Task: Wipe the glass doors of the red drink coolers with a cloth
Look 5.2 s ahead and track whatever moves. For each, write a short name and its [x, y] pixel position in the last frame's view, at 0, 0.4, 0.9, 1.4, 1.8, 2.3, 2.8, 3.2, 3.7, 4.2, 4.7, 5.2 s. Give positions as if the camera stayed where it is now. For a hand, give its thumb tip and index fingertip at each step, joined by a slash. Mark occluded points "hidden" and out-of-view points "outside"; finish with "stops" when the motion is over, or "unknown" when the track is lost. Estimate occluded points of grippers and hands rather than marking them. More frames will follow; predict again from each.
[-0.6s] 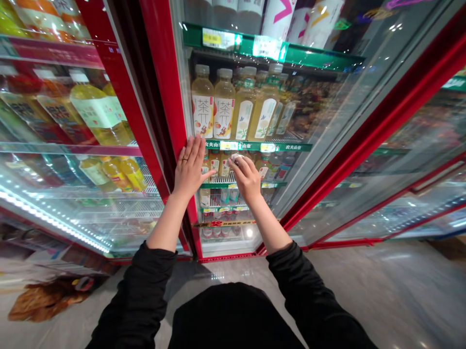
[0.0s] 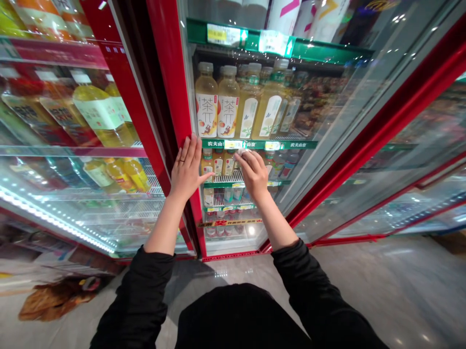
small white cloth: [242, 153] [258, 146] [254, 143] [242, 146] [228, 154] [221, 156] [214, 154] [212, 164] [214, 168] [215, 168] stops
left hand: [213, 173]/[198, 137] [213, 172]/[198, 138] [213, 173]/[192, 143] [210, 174]/[192, 146] [205, 175]/[192, 150] [205, 176]/[192, 151] [206, 176]/[192, 151] [204, 176]/[191, 153] [204, 177]/[191, 155] [204, 176]/[192, 154] [206, 182]/[192, 157] [210, 179]/[193, 157]
right hand: [243, 163]/[233, 155] [256, 153]/[249, 142] [252, 153]/[246, 140] [242, 154]/[233, 143] [227, 161]/[217, 154] [221, 164]/[212, 157] [218, 163]/[208, 154] [213, 173]/[204, 166] [215, 176]/[206, 168] [216, 175]/[207, 168] stops

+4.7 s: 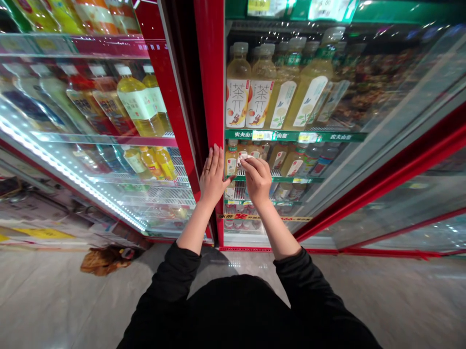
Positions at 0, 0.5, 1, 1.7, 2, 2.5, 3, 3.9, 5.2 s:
small white cloth: [244, 158] [243, 158] [250, 157] [257, 165] [254, 159] [263, 163] [272, 165] [273, 161] [288, 162]
left hand: [230, 174]/[220, 147] [235, 172]/[220, 148] [238, 173]/[222, 148] [244, 172]/[235, 146] [246, 171]/[237, 146] [254, 172]/[248, 146] [256, 172]/[252, 145] [258, 171]/[254, 143] [269, 171]/[272, 143]
right hand: [247, 168]/[239, 162] [244, 168]/[236, 160] [252, 166]/[243, 158] [261, 171]/[252, 164] [258, 167]/[249, 159] [267, 170]/[259, 164] [273, 172]/[265, 165] [275, 168]/[269, 161] [280, 176]/[280, 161]

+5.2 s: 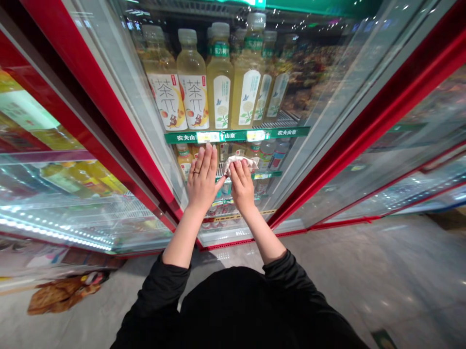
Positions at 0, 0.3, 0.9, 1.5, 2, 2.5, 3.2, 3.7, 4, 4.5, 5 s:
small white cloth: [239, 163] [249, 163] [249, 158] [249, 161] [255, 159] [261, 157] [271, 161] [274, 160] [268, 165] [276, 164] [285, 163]
left hand: [221, 175]/[211, 148] [226, 175]/[216, 148] [227, 175]/[223, 147] [228, 174]/[224, 146] [232, 174]/[229, 145] [236, 172]/[235, 144] [242, 172]/[242, 145] [246, 171]/[248, 144] [248, 170]/[251, 143] [252, 169]/[257, 141] [257, 170]/[264, 144]
right hand: [234, 178]/[229, 164] [244, 177]/[242, 164] [244, 174]/[238, 157] [244, 178]/[241, 164] [247, 175]/[247, 160] [254, 174]/[252, 158] [264, 176]/[265, 162] [266, 175]/[265, 161] [263, 178]/[260, 165] [272, 176]/[266, 162] [278, 176]/[276, 161]

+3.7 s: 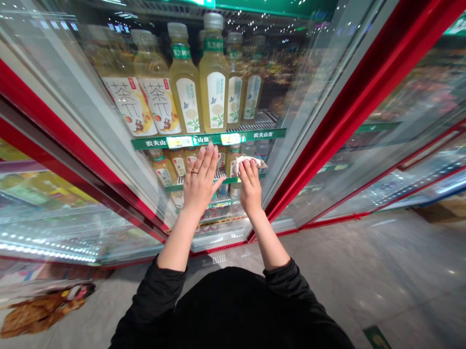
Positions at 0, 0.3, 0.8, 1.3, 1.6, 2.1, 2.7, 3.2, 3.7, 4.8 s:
small white cloth: [249, 164] [243, 169] [252, 168] [261, 167] [252, 165] [257, 164] [268, 162] [281, 150] [280, 152] [292, 152]
left hand: [222, 176]/[214, 150] [223, 175]/[218, 148] [228, 174]/[224, 147] [232, 175]/[232, 149] [235, 175]/[236, 151] [238, 176]/[238, 151] [241, 175]/[239, 149] [246, 175]/[246, 149] [252, 173]/[253, 147] [264, 177]/[271, 154]
right hand: [243, 180]/[239, 165] [241, 183]/[234, 170] [249, 180]/[241, 167] [256, 180]/[251, 165] [250, 179]/[246, 166] [253, 179]/[250, 167] [262, 177]/[260, 164] [273, 167]/[278, 151] [274, 169]/[276, 152] [282, 170]/[295, 152]

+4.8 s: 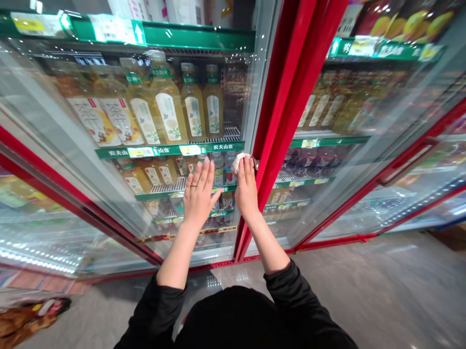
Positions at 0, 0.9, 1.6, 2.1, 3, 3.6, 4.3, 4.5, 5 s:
small white cloth: [244, 163] [242, 174] [235, 176] [239, 176] [233, 181] [244, 176] [241, 176] [226, 179] [218, 177]
left hand: [220, 187]/[211, 163] [218, 196]/[209, 173] [210, 197]/[199, 173] [201, 196]/[188, 171] [194, 197]/[180, 173] [200, 195]/[186, 171] [191, 194]/[174, 168] [191, 195]/[175, 169] [184, 194]/[165, 168]
right hand: [241, 180]/[241, 162] [237, 189]/[241, 171] [231, 193]/[228, 173] [232, 191]/[233, 173] [228, 195]/[228, 178] [237, 189]/[243, 172] [235, 191]/[237, 173] [223, 194]/[222, 175] [216, 193]/[210, 175]

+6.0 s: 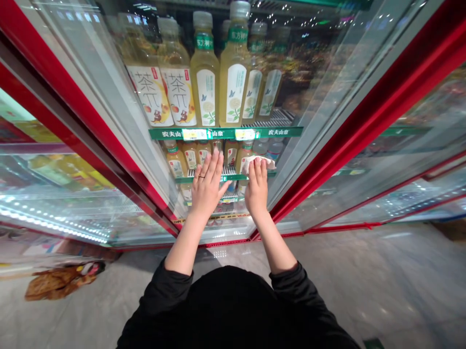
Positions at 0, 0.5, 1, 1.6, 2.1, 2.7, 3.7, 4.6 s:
small white cloth: [258, 164] [253, 164] [246, 164] [247, 158] [243, 159] [242, 157] [231, 159] [204, 165]
left hand: [227, 180]/[220, 155] [217, 181]/[208, 156] [210, 182]/[196, 157] [209, 181]/[196, 157] [207, 180]/[194, 155] [199, 181]/[181, 157] [189, 183]/[166, 159] [172, 186]/[149, 160]
right hand: [252, 180]/[250, 161] [249, 181]/[243, 162] [243, 181]/[237, 162] [244, 176]/[239, 157] [240, 177]/[233, 157] [239, 176]/[233, 156] [230, 179]/[219, 158] [207, 183]/[189, 165]

